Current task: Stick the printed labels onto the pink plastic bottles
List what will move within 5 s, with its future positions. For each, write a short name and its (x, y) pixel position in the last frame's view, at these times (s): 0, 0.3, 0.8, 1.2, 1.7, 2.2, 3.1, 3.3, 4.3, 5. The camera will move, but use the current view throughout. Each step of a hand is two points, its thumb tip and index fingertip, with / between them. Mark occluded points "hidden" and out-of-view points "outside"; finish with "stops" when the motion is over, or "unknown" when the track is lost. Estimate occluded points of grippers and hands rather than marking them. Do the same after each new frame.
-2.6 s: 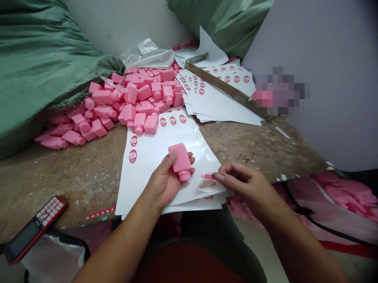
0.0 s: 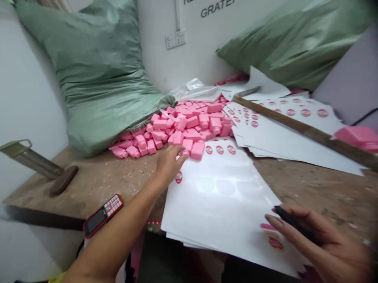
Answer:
pink plastic bottle: (198, 150) (198, 139) (234, 206) (243, 192) (246, 190) (247, 193) (244, 191) (244, 191) (242, 190) (263, 207)
printed pink label: (273, 237) (273, 237) (273, 237) (273, 237) (273, 237) (273, 237) (273, 237) (273, 237) (275, 240) (326, 251)
black pen-like peeling tool: (297, 225) (324, 231) (315, 232) (317, 233) (314, 247) (307, 241) (299, 230) (298, 231) (322, 271) (377, 250)
left hand: (187, 156)/(186, 151) (212, 150)/(210, 149) (247, 197)/(235, 194) (272, 201)/(263, 196) (257, 188)/(262, 188) (259, 190)/(262, 189) (254, 187)/(256, 187) (254, 187)/(257, 187) (252, 187)/(254, 186) (294, 214)/(275, 199)
right hand: (276, 219)/(280, 216) (294, 222)/(299, 221) (287, 224)/(284, 212) (293, 223)/(286, 220) (298, 236)/(290, 237) (295, 233)/(286, 230) (284, 220)/(278, 224) (282, 222)/(277, 224) (300, 270)/(277, 240) (332, 238)/(330, 208)

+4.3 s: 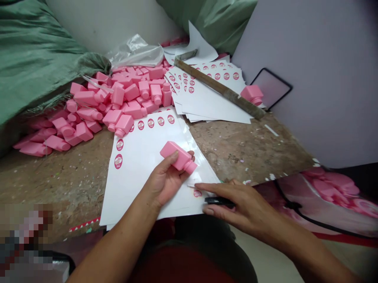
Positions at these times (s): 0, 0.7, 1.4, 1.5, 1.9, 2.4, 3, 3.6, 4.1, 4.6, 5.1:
pink plastic bottle: (178, 156) (189, 169) (170, 197) (169, 197) (168, 196) (166, 194) (162, 188) (166, 205) (74, 252) hidden hidden
printed pink label: (197, 190) (219, 189) (176, 198) (174, 197) (173, 194) (174, 192) (172, 190) (172, 198) (86, 242) hidden hidden
black pen-like peeling tool: (219, 202) (243, 180) (192, 186) (191, 186) (188, 183) (187, 183) (189, 187) (184, 180) (192, 179) (199, 178) (196, 202)
left hand: (179, 153)/(183, 151) (200, 171)/(192, 160) (151, 176)/(168, 170) (150, 176)/(167, 169) (150, 177)/(165, 168) (154, 179)/(164, 168) (169, 185)/(161, 168) (182, 211)/(171, 179) (72, 282)/(85, 220) (57, 277)/(68, 259) (109, 211)/(113, 192)
right hand: (207, 208)/(197, 190) (221, 182)/(224, 156) (181, 186)/(176, 166) (179, 185)/(175, 166) (178, 182)/(172, 163) (178, 180)/(171, 162) (178, 183)/(169, 168) (163, 182)/(162, 176) unknown

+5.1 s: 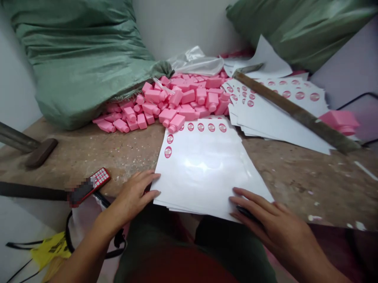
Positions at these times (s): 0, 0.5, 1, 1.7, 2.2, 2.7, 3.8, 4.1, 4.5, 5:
pink plastic bottle: (167, 116) (167, 116) (167, 116) (167, 116) (167, 116) (167, 116) (169, 117) (169, 117) (178, 157) (195, 168)
black pen-like peeling tool: (248, 215) (268, 207) (278, 177) (343, 147) outside outside hidden hidden (225, 194) (234, 195)
white label backing sheet: (202, 165) (202, 153) (203, 157) (221, 166) (376, 92) (255, 142) (289, 116) stops
L-shaped metal ruler: (289, 108) (289, 108) (289, 108) (303, 104) (308, 98) (313, 93) (287, 107) stops
left hand: (157, 190)/(159, 176) (162, 166)/(161, 162) (162, 166)/(159, 156) (191, 162)/(196, 165) (250, 82)/(247, 78) (259, 128)/(249, 114) (177, 124)/(178, 118) (175, 120)/(172, 114) (179, 163)/(176, 149) (198, 172)/(192, 158)
right hand: (239, 213)/(231, 202) (260, 199)/(247, 191) (258, 162)/(244, 158) (311, 144)/(298, 147) unknown

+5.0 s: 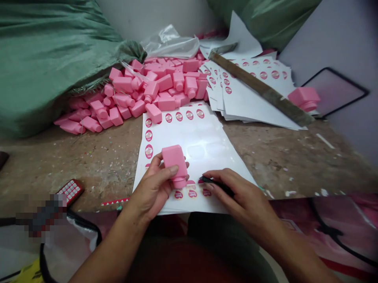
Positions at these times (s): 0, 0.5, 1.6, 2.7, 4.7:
pink plastic bottle: (175, 165) (175, 167) (173, 167) (187, 179) hidden
printed pink label: (206, 189) (206, 189) (205, 189) (194, 182) hidden
black pen-like peeling tool: (217, 186) (211, 184) (212, 184) (225, 170) (215, 173)
left hand: (179, 169)/(172, 153) (178, 164)/(172, 155) (177, 162)/(173, 154) (170, 155)/(185, 155) unknown
right hand: (209, 182)/(202, 179) (208, 182)/(200, 179) (204, 181)/(203, 185) (201, 168)/(212, 179) (203, 168)/(203, 168)

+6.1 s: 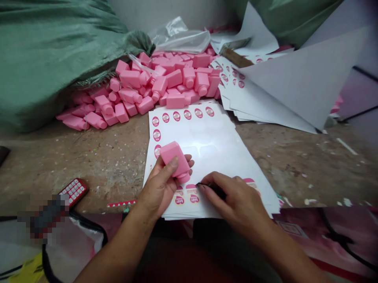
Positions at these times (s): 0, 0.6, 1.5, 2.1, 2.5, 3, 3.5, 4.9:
pink plastic bottle: (175, 160) (176, 161) (176, 162) (188, 175) (194, 184) (198, 185) (198, 184) (81, 263)
printed pink label: (193, 194) (193, 194) (193, 194) (214, 191) (204, 189) (206, 186) (206, 187) hidden
black pen-like peeling tool: (213, 189) (213, 189) (208, 189) (259, 181) (245, 179) (244, 178) (245, 178) hidden
left hand: (177, 157)/(177, 148) (177, 157)/(177, 149) (172, 155)/(176, 150) (182, 158)/(192, 156) (179, 164)/(197, 161) (186, 167)/(204, 165) (188, 167)/(205, 163) outside/(94, 252)
right hand: (205, 184)/(205, 188) (207, 183)/(207, 188) (198, 184)/(205, 188) (223, 172)/(235, 186) (213, 173)/(223, 183) stops

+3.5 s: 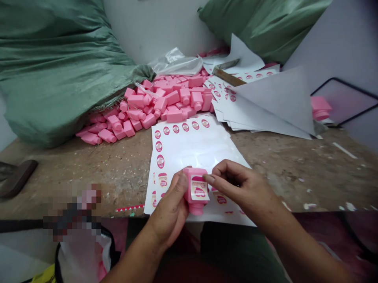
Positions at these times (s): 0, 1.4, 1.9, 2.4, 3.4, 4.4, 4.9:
pink plastic bottle: (197, 189) (82, 272) hidden hidden hidden hidden hidden
pink plastic bottle: (107, 136) (107, 136) (109, 137) (112, 139) (199, 172) (193, 177) (193, 177)
black pen-like peeling tool: (230, 179) hidden hidden (263, 175) (241, 191) (234, 194) (233, 194)
left hand: (183, 171)/(198, 169) outside/(104, 250) unknown

